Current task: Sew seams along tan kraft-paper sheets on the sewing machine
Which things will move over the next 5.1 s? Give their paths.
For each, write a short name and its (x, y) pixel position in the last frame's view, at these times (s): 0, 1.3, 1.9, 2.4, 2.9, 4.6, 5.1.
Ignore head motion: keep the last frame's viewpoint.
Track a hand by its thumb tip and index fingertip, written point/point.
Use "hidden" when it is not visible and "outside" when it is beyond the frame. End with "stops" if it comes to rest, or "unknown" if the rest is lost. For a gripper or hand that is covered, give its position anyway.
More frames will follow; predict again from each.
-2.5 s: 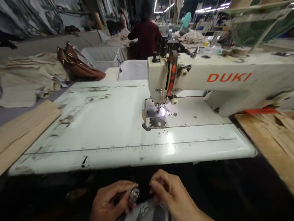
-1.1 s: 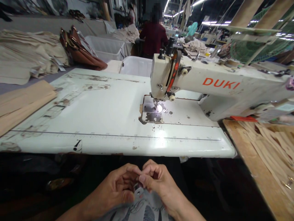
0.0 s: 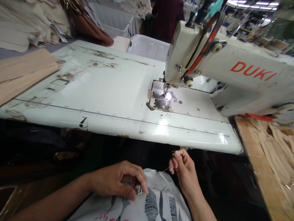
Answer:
metal bobbin case with bobbin: (138, 190) (142, 166) (146, 176) (144, 177) (146, 177) hidden hidden
purple-handled thread snips: outside outside outside outside outside outside (257, 108)
left hand: (139, 204)/(149, 195) (139, 167)/(148, 162) (141, 185)/(149, 172) (144, 188)/(153, 178) (142, 181)/(152, 174) unknown
right hand: (177, 152)/(177, 160) (172, 156)/(173, 164) (172, 157)/(172, 166) (170, 156)/(171, 165) (172, 156)/(173, 163) (258, 125)/(242, 126) unknown

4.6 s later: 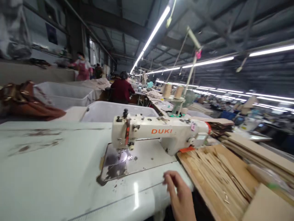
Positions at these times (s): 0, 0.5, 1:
purple-handled thread snips: (193, 126) (171, 153) (137, 195)

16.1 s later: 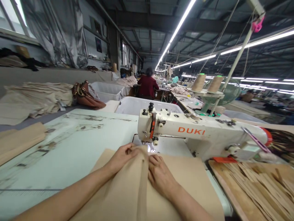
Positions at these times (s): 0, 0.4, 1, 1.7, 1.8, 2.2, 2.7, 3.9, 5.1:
rectangular tan sheet: (184, 184) (186, 186) (183, 185) (179, 187) (180, 186) (178, 184) (181, 182) (177, 164) (180, 180)
large slotted tan sheet: (119, 190) (122, 194) (117, 184) (109, 192) (108, 193) (108, 191) (113, 179) (116, 159) (111, 185)
tan zipper strip: hidden hidden (145, 185) (140, 190) (140, 190) (140, 191) (140, 189) (144, 174) (145, 178)
left hand: (138, 148)/(137, 150) (141, 163)/(145, 156) (139, 163)/(139, 154) (138, 176)/(143, 161) (138, 177)/(142, 161) (138, 178)/(143, 163) (138, 177)/(144, 162) (141, 167)/(145, 151) outside/(143, 217)
right hand: (146, 170)/(141, 164) (149, 181)/(142, 175) (146, 180)/(141, 174) (147, 177)/(140, 169) (147, 177)/(139, 169) (146, 177)/(140, 169) (154, 159)/(149, 156) (151, 157)/(143, 148) outside

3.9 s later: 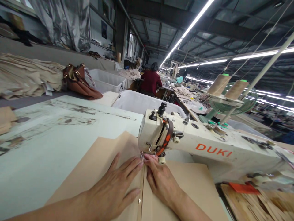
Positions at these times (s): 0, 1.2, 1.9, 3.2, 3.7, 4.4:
rectangular tan sheet: (186, 192) outside outside outside outside outside
large slotted tan sheet: (103, 178) (90, 220) outside outside outside outside
tan zipper strip: (140, 200) (141, 209) outside outside (138, 220) (139, 218)
left hand: (137, 188)/(145, 165) outside unknown
right hand: (151, 172)/(142, 159) outside (146, 216)/(135, 214) outside outside outside

